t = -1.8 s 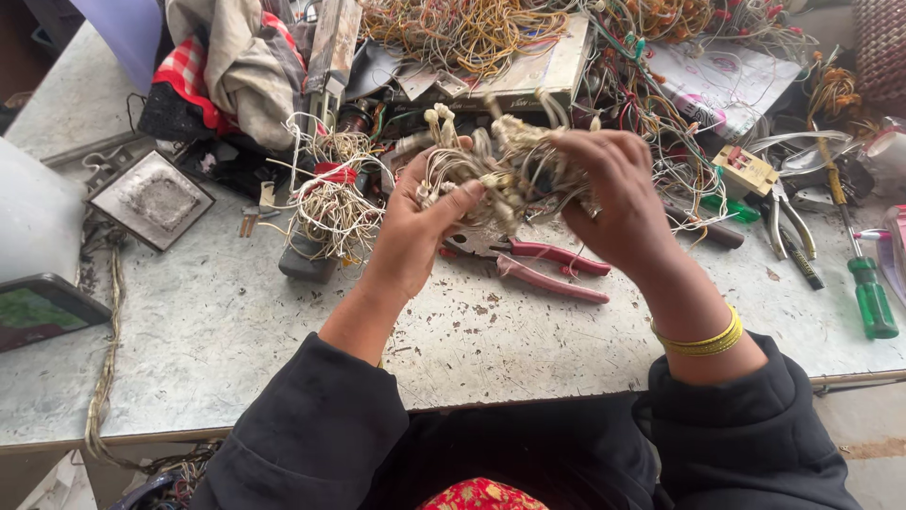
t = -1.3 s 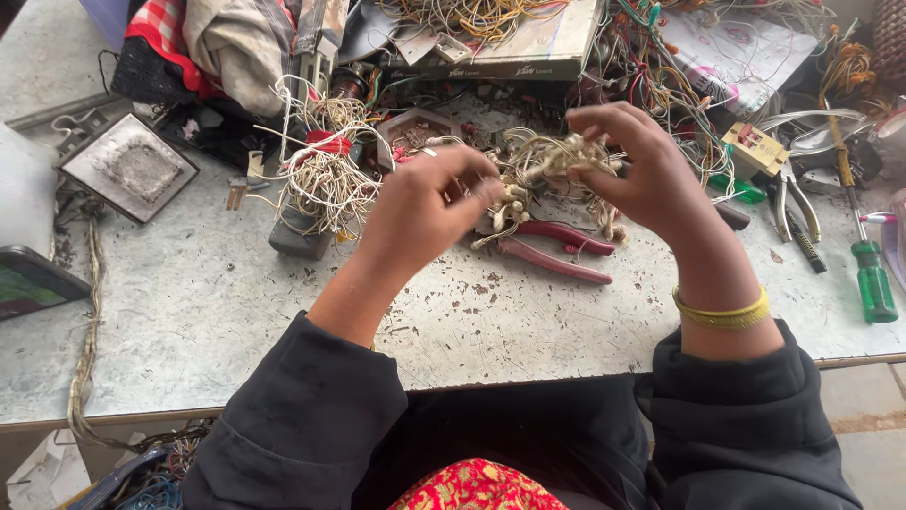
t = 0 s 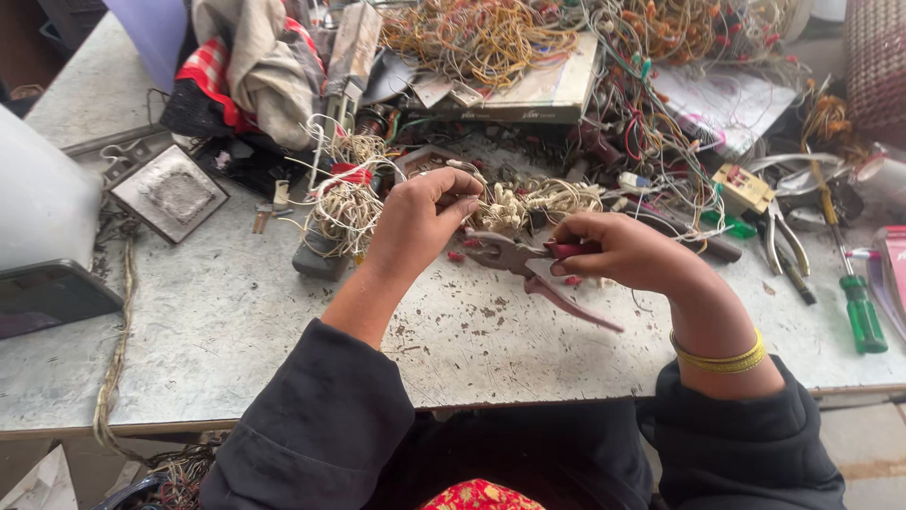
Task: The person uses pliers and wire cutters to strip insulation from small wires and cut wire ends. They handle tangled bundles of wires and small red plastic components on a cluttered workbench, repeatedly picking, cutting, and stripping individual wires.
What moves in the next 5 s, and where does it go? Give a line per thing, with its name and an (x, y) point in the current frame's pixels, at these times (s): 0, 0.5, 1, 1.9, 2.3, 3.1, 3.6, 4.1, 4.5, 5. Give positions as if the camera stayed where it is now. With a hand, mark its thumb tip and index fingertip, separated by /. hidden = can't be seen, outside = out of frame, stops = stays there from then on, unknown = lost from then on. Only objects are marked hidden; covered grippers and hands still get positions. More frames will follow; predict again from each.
pliers with red and pink handles: (541, 269) (533, 242) (526, 251) (525, 259) (523, 255) (532, 255) (527, 253) (512, 247) (518, 243) (530, 221)
tangled bundle of cream wires with small bulbs: (535, 205) (534, 211) (546, 222) (556, 224) (554, 224) (552, 224) (553, 224) (550, 225) (547, 225) (525, 206)
left hand: (476, 204)/(476, 189) (477, 196)/(477, 186) (471, 187)/(467, 179) (481, 210)/(478, 193) (479, 207)/(476, 190) (489, 203)/(487, 190) (490, 208)/(490, 192) (484, 193)/(486, 172) (491, 195)/(476, 176) (450, 164)/(441, 156)
right hand: (563, 263)/(557, 245) (532, 230)/(526, 246) (533, 219)/(517, 276) (513, 239)/(505, 288) (525, 230)/(506, 286) (565, 213)/(510, 281) (555, 236)/(508, 279) (527, 237)/(472, 256) (501, 280)/(481, 267) (506, 248)/(488, 238)

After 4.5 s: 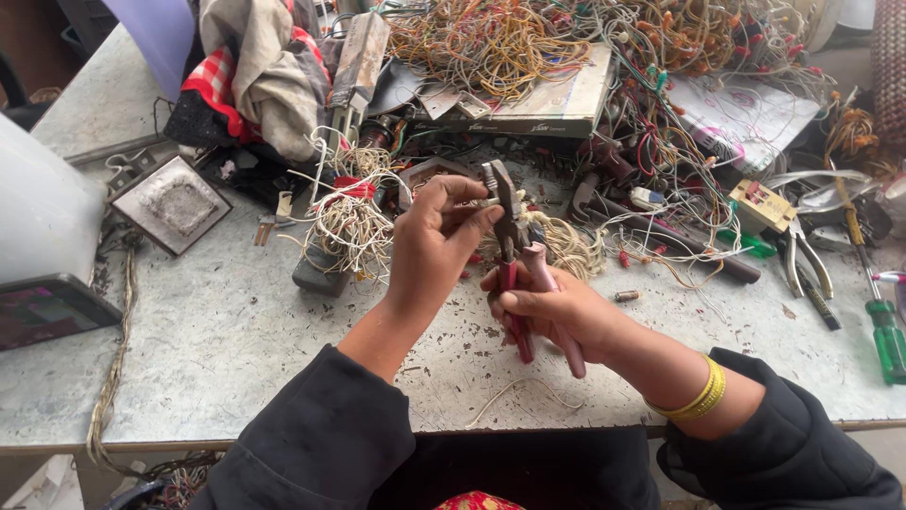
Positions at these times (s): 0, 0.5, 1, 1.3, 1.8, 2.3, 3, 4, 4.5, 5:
pliers with red and pink handles: (524, 264) (535, 240) (569, 243) (551, 253) (518, 290) (491, 299) (502, 284) (534, 276) (546, 260) (545, 257)
tangled bundle of cream wires with small bulbs: (555, 242) (532, 223) (511, 235) (505, 239) (531, 241) (535, 245) (537, 244) (524, 245) (515, 237) (515, 237)
left hand: (497, 211)/(482, 191) (455, 179)/(446, 171) (419, 193)/(426, 162) (461, 220)/(467, 186) (455, 197)/(458, 186) (449, 194)/(446, 185) (477, 226)/(478, 209) (497, 184)/(496, 171) (415, 162)/(411, 128) (456, 186)/(454, 150)
right hand: (506, 299)/(486, 283) (512, 265)/(494, 253) (558, 260)/(518, 219) (547, 268)/(511, 231) (509, 304)/(483, 273) (508, 325)/(473, 285) (516, 310)/(474, 268) (526, 278)/(502, 277) (546, 277)/(523, 243) (545, 272)/(537, 242)

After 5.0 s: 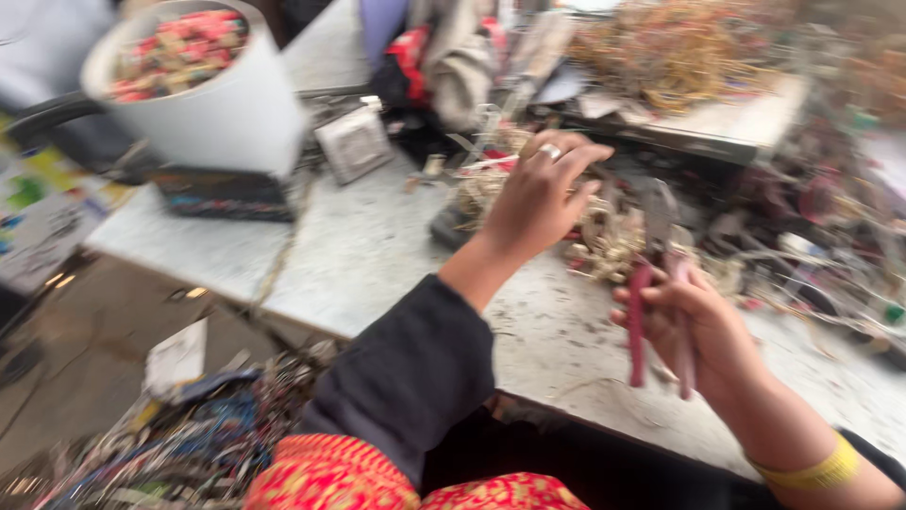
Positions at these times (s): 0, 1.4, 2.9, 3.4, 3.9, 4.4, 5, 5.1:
pliers with red and pink handles: (661, 278) (594, 289) (626, 285) (626, 264) (609, 275) (606, 275) (573, 301) (572, 305)
tangled bundle of cream wires with small bulbs: (637, 244) (667, 262) (678, 265) (670, 255) (668, 268) stops
left hand: (593, 184)/(603, 149) (586, 199)/(591, 188) (620, 221)/(620, 211) (609, 197)/(607, 188) (611, 219)/(609, 199) (581, 181)/(575, 173) (518, 150)/(531, 135) (545, 168)/(561, 145)
right hand: (657, 292)/(657, 261) (608, 315)/(582, 262) (602, 290)/(590, 261) (626, 285)/(588, 261) (582, 286)/(576, 291) (597, 279)/(568, 275) (569, 312)/(535, 301) (569, 318)/(535, 304)

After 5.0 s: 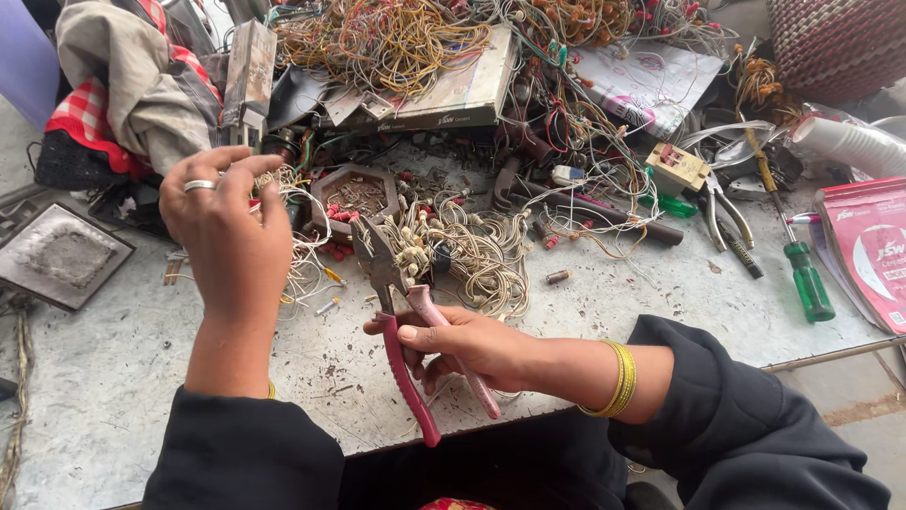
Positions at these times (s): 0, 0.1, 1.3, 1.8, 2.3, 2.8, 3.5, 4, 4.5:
pliers with red and pink handles: (405, 315) (404, 319) (422, 297) (423, 303) (425, 286) (427, 281) (437, 279) (446, 269) (463, 248)
tangled bundle of cream wires with small bulbs: (459, 252) (459, 252) (445, 246) (435, 238) (443, 237) (450, 235) (446, 233) (418, 245) (417, 249)
left hand: (273, 189)/(277, 169) (313, 196)/(314, 167) (378, 216)/(387, 202) (384, 204)/(382, 190) (399, 222)/(400, 207) (394, 223)/(400, 208) (400, 221)/(395, 210) (300, 186)/(301, 169) (383, 244)/(370, 220)
right hand: (401, 331)/(372, 330) (402, 338)/(372, 334) (421, 300)/(406, 314) (429, 307)/(408, 315) (427, 287)/(396, 290) (428, 281)/(393, 275) (418, 298)/(428, 306) (444, 276)/(406, 274) (458, 254)/(422, 247)

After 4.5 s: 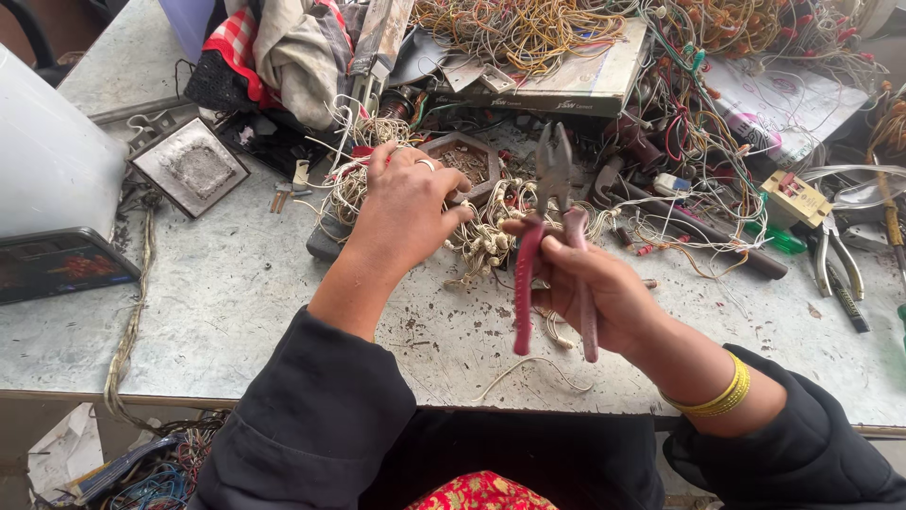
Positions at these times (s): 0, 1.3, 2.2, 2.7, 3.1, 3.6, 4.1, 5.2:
pliers with red and pink handles: (555, 235) (518, 245) (485, 272) (498, 264) (503, 260) (502, 260) (510, 254) (547, 247)
tangled bundle of cream wires with small bulbs: (510, 227) (532, 226) (542, 233) (537, 225) (538, 223) (541, 223) (543, 231) (518, 230)
left hand: (472, 216)/(464, 190) (471, 192)/(469, 176) (458, 166)/(458, 155) (479, 188)/(477, 175) (485, 199)/(485, 185) (483, 199)/(482, 186) (488, 194)/(488, 181) (382, 141)/(388, 133)
right hand: (551, 240)/(512, 226) (515, 248)/(488, 247) (490, 282)/(462, 273) (502, 270)/(474, 263) (509, 266)/(473, 254) (504, 268)/(471, 247) (507, 255)/(473, 234) (547, 241)/(495, 234)

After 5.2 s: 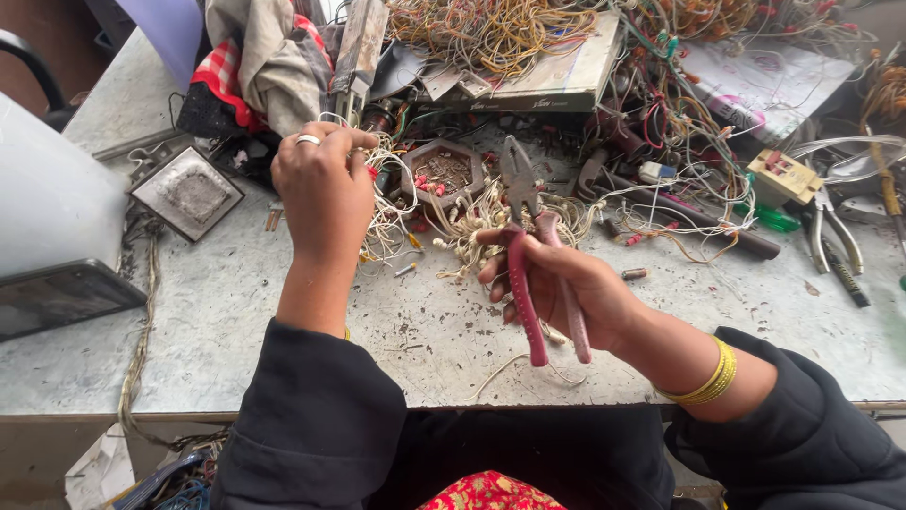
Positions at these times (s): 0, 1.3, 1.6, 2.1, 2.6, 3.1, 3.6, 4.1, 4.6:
pliers with red and pink handles: (532, 244) (503, 268) (493, 283) (495, 268) (502, 262) (509, 263) (523, 240) (516, 248) (514, 248)
tangled bundle of cream wires with small bulbs: (503, 229) (526, 228) (518, 226) (531, 223) (532, 219) (532, 222) (500, 241) stops
left hand: (367, 153)/(372, 145) (452, 230)/(442, 219) (450, 192)/(449, 177) (473, 214)/(486, 197) (481, 204)/(488, 186) (490, 211)/(490, 192) (429, 182)/(433, 178) (418, 189)/(428, 170) (478, 207)/(484, 191)
right hand: (532, 238)/(482, 235) (510, 270)/(471, 268) (499, 287)/(466, 289) (501, 268)/(462, 265) (505, 266)/(462, 248) (498, 274)/(489, 290) (509, 251)/(489, 250) (503, 254)/(478, 254) (502, 253)/(476, 255)

